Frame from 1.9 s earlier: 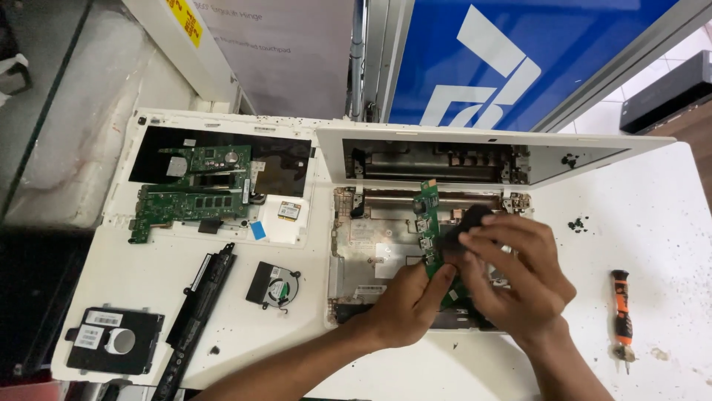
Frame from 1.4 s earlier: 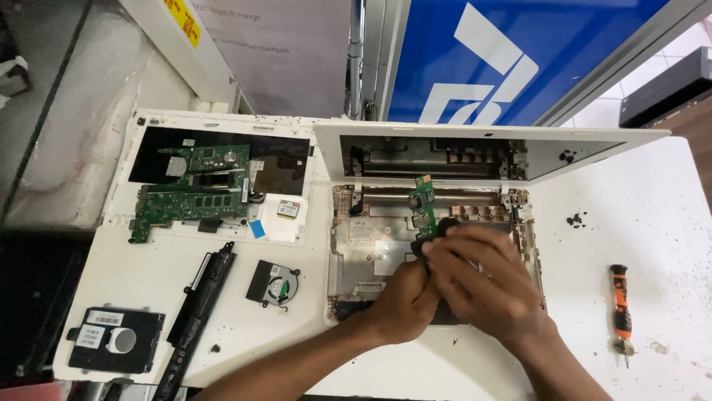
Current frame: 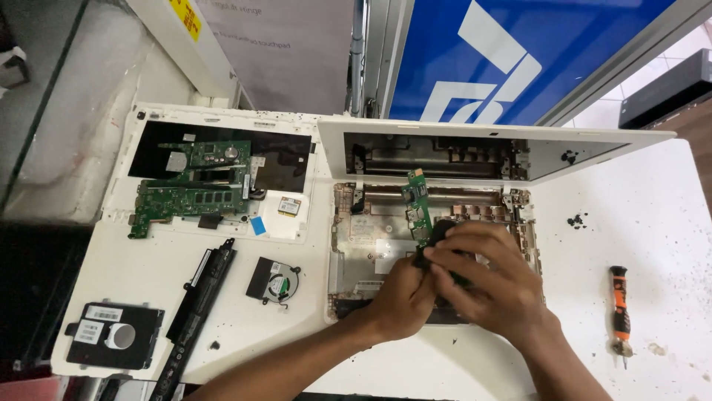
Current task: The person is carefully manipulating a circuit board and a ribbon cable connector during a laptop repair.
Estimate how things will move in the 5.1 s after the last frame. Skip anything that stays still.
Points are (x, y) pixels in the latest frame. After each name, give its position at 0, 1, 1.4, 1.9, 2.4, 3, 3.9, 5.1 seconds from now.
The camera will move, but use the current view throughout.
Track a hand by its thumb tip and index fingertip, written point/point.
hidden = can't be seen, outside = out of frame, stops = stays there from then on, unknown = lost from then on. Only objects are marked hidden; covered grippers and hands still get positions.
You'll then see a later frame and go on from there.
black scrubbing brush: (439, 239) (438, 238) (441, 246) (455, 230) (441, 260) (450, 268) (459, 267) (477, 260)
left hand: (443, 265)/(441, 289) (448, 266)/(436, 295) (469, 289)/(452, 290) (469, 290)/(452, 277) (467, 298)/(460, 250) (472, 314)/(472, 238) (471, 311)/(469, 227) (466, 295)/(458, 220)
right hand: (430, 267)/(429, 252) (434, 263)/(436, 252) (442, 266)/(444, 256) (449, 248)/(452, 241) (427, 296)/(432, 285) (445, 305)/(450, 294) (458, 299)/(457, 286) (479, 285)/(481, 281)

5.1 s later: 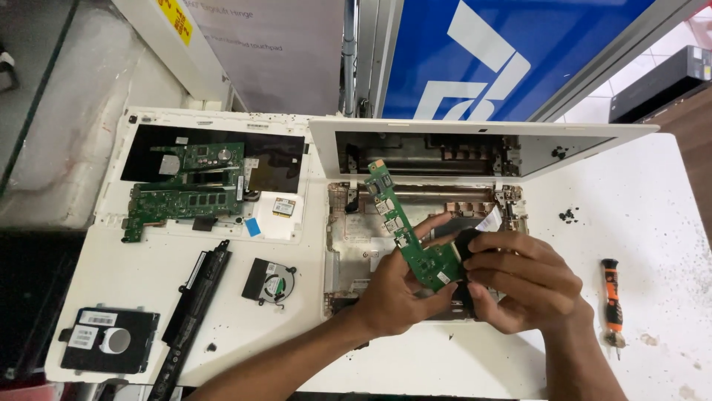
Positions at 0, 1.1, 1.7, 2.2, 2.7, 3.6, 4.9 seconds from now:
green L-shaped circuit board with ports and ribbon cable: (412, 239) (406, 234) (383, 237) (381, 235) (389, 234) (396, 236) (404, 243)
black scrubbing brush: (469, 255) (469, 232) (471, 237) (460, 246) (482, 226) (463, 238) (491, 216)
left hand: (460, 290)/(451, 217) (456, 284)/(454, 222) (440, 276)/(428, 235) (438, 274)/(423, 237) (443, 273)/(432, 235) (449, 273)/(443, 216) (451, 283)/(445, 224)
right hand: (472, 279)/(474, 276) (480, 249)/(462, 246) (451, 261)/(459, 247) (446, 271)/(447, 264) (475, 234)/(469, 237) (441, 267)/(446, 253) (474, 220)/(475, 226)

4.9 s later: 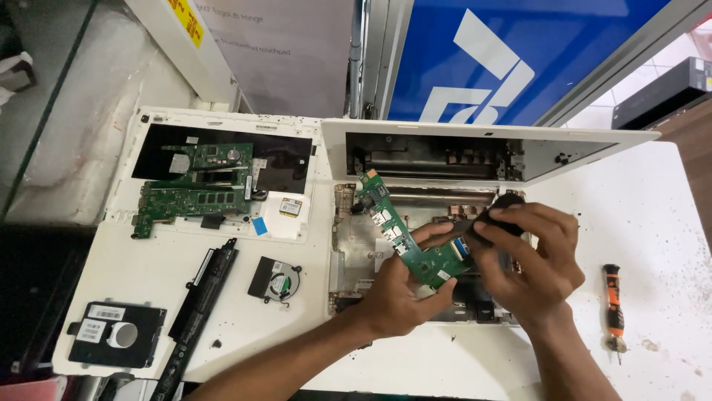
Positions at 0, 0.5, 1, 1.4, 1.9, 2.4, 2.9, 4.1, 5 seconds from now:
green L-shaped circuit board with ports and ribbon cable: (411, 245) (410, 240) (413, 237) (418, 237) (420, 238) (415, 233) (423, 236) (428, 238) (415, 233)
black scrubbing brush: (496, 219) (476, 224) (456, 244) (466, 248) (484, 235) (455, 260) (476, 239) (473, 250) (464, 256)
left hand: (456, 284)/(450, 227) (458, 285)/(451, 223) (464, 291)/(454, 222) (466, 299)/(465, 230) (460, 298)/(466, 223) (452, 291)/(457, 211) (457, 296)/(465, 216) (451, 314)/(470, 227) (448, 296)/(463, 218)
right hand: (479, 224)/(481, 229) (467, 236)/(458, 234) (448, 264)/(440, 259) (455, 272)/(451, 267) (479, 251)/(466, 251) (444, 296)/(441, 281) (465, 260)/(458, 255) (471, 276)/(461, 267) (453, 295)/(446, 272)

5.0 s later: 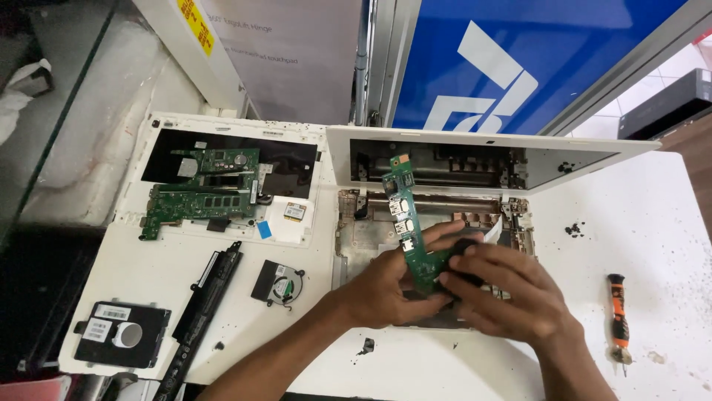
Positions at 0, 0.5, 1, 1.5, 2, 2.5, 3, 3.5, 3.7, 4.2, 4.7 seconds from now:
green L-shaped circuit board with ports and ribbon cable: (416, 237) (418, 235) (423, 239) (425, 241) (418, 245) (423, 244) (427, 246) stops
black scrubbing brush: (465, 261) (469, 260) (451, 259) (450, 257) (451, 247) (437, 260) (459, 245) (445, 250) stops
left hand: (448, 301)/(464, 222) (454, 298)/(462, 218) (460, 307)/(471, 227) (461, 307)/(466, 228) (453, 298)/(454, 220) (459, 308)/(456, 224) (462, 294)/(462, 220) (463, 309)/(468, 278) (464, 308)/(469, 280) (463, 306)/(470, 282) (459, 299)/(449, 298)
right hand: (453, 300)/(446, 276) (451, 290)/(453, 275) (443, 279)/(438, 271) (444, 283)/(444, 274) (450, 264)/(446, 258) (433, 280)/(423, 270) (467, 252)/(452, 248) (445, 264)/(433, 261) (443, 267)/(434, 266) (452, 252)/(435, 250) (459, 262)/(439, 259)

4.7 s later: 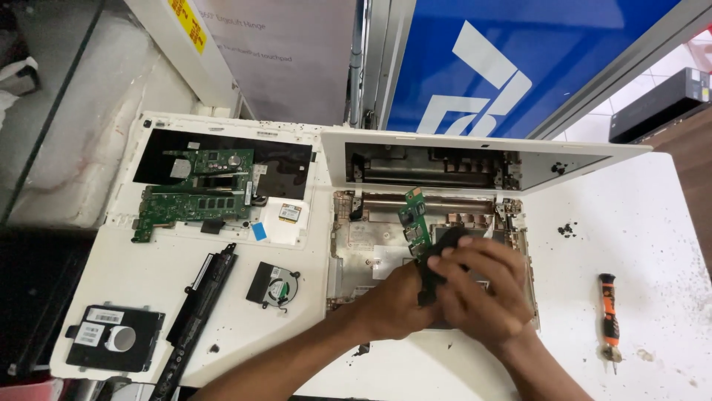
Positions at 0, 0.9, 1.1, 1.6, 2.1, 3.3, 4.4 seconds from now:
black scrubbing brush: (444, 252) (454, 238) (439, 248) (452, 238) (452, 235) (436, 253) (451, 248)
left hand: (455, 300)/(445, 299) (457, 296)/(439, 300) (459, 306)/(450, 301) (461, 301)/(457, 289) (458, 299)/(450, 287) (455, 312)/(457, 243) (464, 304)/(459, 279)
right hand: (455, 264)/(435, 261) (457, 244)/(444, 239) (438, 261)/(428, 252) (463, 253)/(442, 249) (457, 250)/(441, 243) (440, 266)/(426, 266) (450, 262)/(437, 258)

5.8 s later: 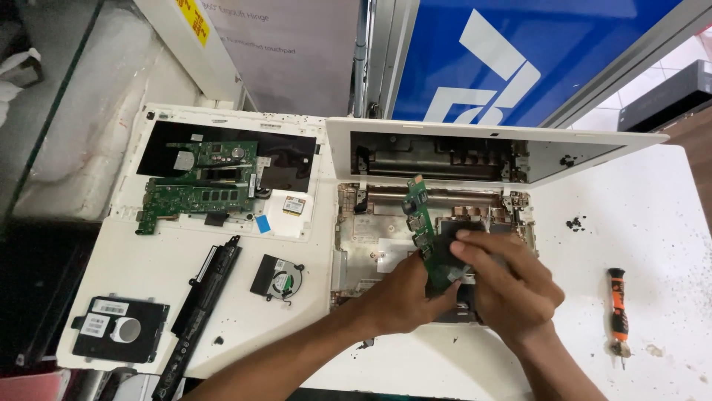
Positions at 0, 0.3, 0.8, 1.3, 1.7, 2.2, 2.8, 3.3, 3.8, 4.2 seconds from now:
black scrubbing brush: (459, 241) (467, 232) (443, 254) (466, 233) (476, 235) (456, 248) (443, 266) (448, 255) (457, 250) (459, 256)
left hand: (462, 286)/(459, 280) (461, 289)/(449, 289) (458, 288)/(452, 280) (459, 294)/(450, 291) (462, 291)/(465, 283) (469, 306)/(470, 284) (474, 310)/(479, 236) (467, 304)/(481, 281) (472, 298)/(470, 293) (464, 302)/(466, 298)
right hand: (482, 248)/(460, 248) (471, 237)/(454, 238) (444, 268)/(434, 265) (462, 239)/(452, 241) (477, 237)/(462, 248) (454, 255)/(442, 259) (445, 272)/(433, 284) (440, 264)/(439, 271) (449, 252)/(443, 271) (465, 265)/(442, 277)

